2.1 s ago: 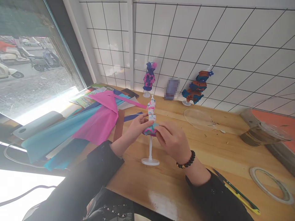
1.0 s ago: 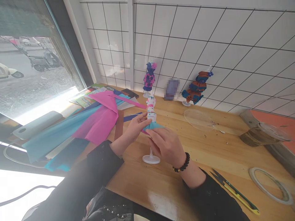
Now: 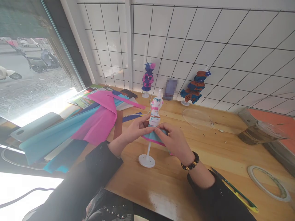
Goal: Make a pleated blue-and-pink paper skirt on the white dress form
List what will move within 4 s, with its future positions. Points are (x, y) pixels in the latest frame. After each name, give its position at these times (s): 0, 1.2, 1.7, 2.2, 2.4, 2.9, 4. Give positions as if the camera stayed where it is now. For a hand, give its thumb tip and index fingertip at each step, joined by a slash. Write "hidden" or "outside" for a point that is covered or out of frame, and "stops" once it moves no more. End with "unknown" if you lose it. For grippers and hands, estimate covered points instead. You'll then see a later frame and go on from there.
left hand: (155, 127)/(160, 119) (152, 129)/(159, 125) (153, 127)/(156, 113) (153, 128)/(155, 111) (153, 128)/(155, 110) (155, 126)/(158, 113) (153, 127)/(155, 112)

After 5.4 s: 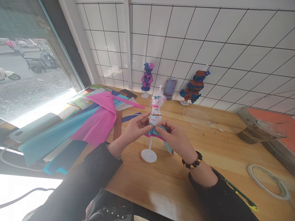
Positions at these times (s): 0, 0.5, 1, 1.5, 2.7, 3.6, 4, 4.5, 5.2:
blue-and-pink paper skirt: (155, 133) (155, 132) (154, 132) (155, 132) (155, 132) (154, 133) (155, 127) (151, 129) (153, 127)
left hand: (154, 127)/(154, 112) (153, 126)/(156, 114) (154, 124)/(156, 113) (154, 127)/(157, 113) (154, 127)/(151, 110) (155, 125)/(151, 111) (150, 119)/(149, 111) (153, 122)/(151, 113) (152, 121)/(154, 116)
right hand: (155, 128)/(155, 130) (156, 127)/(156, 129) (156, 127)/(154, 128) (156, 128)/(154, 129) (157, 127)/(156, 129) (155, 128)/(159, 130) (157, 129)/(156, 122) (154, 132)/(152, 133) (150, 135)/(148, 135)

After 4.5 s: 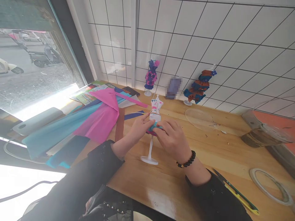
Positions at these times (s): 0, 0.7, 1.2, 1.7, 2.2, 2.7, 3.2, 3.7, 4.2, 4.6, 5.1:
white dress form: (155, 117) (156, 117) (155, 114) (160, 116) (161, 116) (157, 115) (147, 115) (149, 115) (152, 112) (153, 113) (155, 113)
blue-and-pink paper skirt: (154, 128) (157, 126) (155, 126) (160, 131) (157, 132) (159, 130) (152, 123) (153, 125) (157, 125) (158, 126) (160, 127)
black thread snips: (220, 176) (220, 176) (220, 176) hidden hidden hidden (218, 174) (219, 173) (175, 153) (168, 148) (167, 144)
left hand: (156, 120)/(155, 112) (156, 120)/(158, 115) (156, 119)/(153, 109) (158, 123)/(158, 111) (157, 121)/(160, 112) (157, 124)/(155, 112) (149, 116)/(147, 120) (150, 118)/(150, 120) (153, 120)/(151, 112) (154, 121)/(153, 112) (155, 122)/(153, 112)
right hand: (158, 131)/(155, 132) (153, 134)/(151, 134) (161, 129)/(159, 125) (159, 124)/(163, 112) (161, 124)/(166, 110) (169, 121)/(173, 108) (219, 175)/(218, 168) (225, 188)/(221, 181) (175, 149)/(168, 151) (168, 141)/(160, 144) (168, 137)/(159, 141)

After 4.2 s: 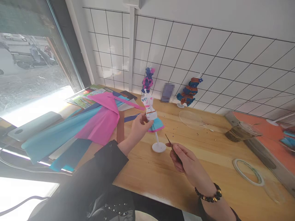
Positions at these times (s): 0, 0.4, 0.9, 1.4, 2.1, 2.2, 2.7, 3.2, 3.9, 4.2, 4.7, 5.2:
white dress form: (151, 114) (153, 114) (154, 115) (154, 115) (155, 115) (155, 115) (155, 115) (153, 114) (163, 129) (162, 132) (164, 131) (164, 137)
blue-and-pink paper skirt: (156, 125) (158, 126) (159, 127) (159, 127) (160, 128) (160, 128) (160, 128) (157, 126) (160, 145) (166, 155) (165, 156) (162, 159)
black thread snips: (173, 149) (167, 144) (166, 141) (165, 140) (165, 141) (165, 141) (165, 141) (170, 147) (178, 141) (180, 145) (180, 153) (175, 156)
left hand: (153, 121)/(150, 114) (154, 122)/(152, 114) (155, 123)/(152, 114) (155, 123)/(153, 115) (156, 124)/(153, 115) (156, 124)/(153, 115) (156, 124)/(154, 115) (154, 121)/(153, 115) (159, 136)/(164, 131) (158, 137)/(159, 123) (157, 135)/(162, 121) (156, 138)/(164, 128)
right hand: (174, 144)/(168, 147) (168, 138)/(160, 142) (167, 135)/(159, 139) (166, 134)/(159, 138) (166, 134)/(160, 139) (166, 134)/(160, 139) (165, 134)/(160, 140) (171, 140)/(164, 146) (170, 148)/(175, 147) (172, 153)/(178, 152) (172, 161)/(176, 160) (170, 158)/(170, 163)

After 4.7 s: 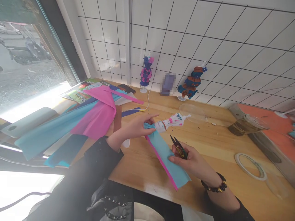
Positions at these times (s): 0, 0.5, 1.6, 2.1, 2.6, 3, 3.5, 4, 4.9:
white dress form: (161, 126) (162, 132) (164, 129) (170, 130) (171, 129) (173, 127) (174, 127) stops
blue-and-pink paper skirt: (162, 152) (159, 154) (160, 150) (163, 147) (164, 146) (165, 145) stops
black thread snips: (179, 148) (173, 152) (198, 131) (204, 133) (208, 131) (183, 138) (184, 133) stops
left hand: (154, 130)/(160, 115) (154, 133)/(162, 123) (157, 132)/(159, 110) (149, 127)/(151, 127) (147, 124)/(150, 127) (149, 124)/(153, 125) stops
right hand: (169, 157)/(174, 155) (167, 154)/(168, 158) (189, 134)/(187, 134) (196, 135)/(193, 135) (211, 133)/(204, 133) (186, 141)/(184, 141) (179, 134)/(187, 140) (178, 134)/(184, 141) (178, 133)/(183, 139)

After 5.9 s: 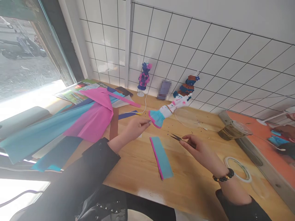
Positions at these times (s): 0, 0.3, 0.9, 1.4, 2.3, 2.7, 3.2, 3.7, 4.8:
white dress form: (166, 111) (164, 107) (169, 112) (164, 110) (158, 117) (157, 117) (156, 118) (157, 117) (161, 115)
blue-and-pink paper skirt: (157, 118) (158, 118) (161, 122) (158, 120) (158, 126) stops
left hand: (150, 124)/(152, 125) (154, 127)/(154, 126) (158, 132)/(159, 130) (157, 130)/(158, 129) (149, 128)/(155, 124) (147, 127)/(153, 124) (148, 126)/(154, 127) (148, 126)/(150, 128) (142, 117)/(147, 117)
right hand: (182, 142)/(182, 142) (179, 144)/(181, 142) (165, 116)/(165, 109) (161, 114)/(163, 107) (155, 119)/(155, 119) (154, 120)/(153, 120) (152, 122)/(152, 119) (154, 121)/(153, 118) (160, 121)/(156, 115)

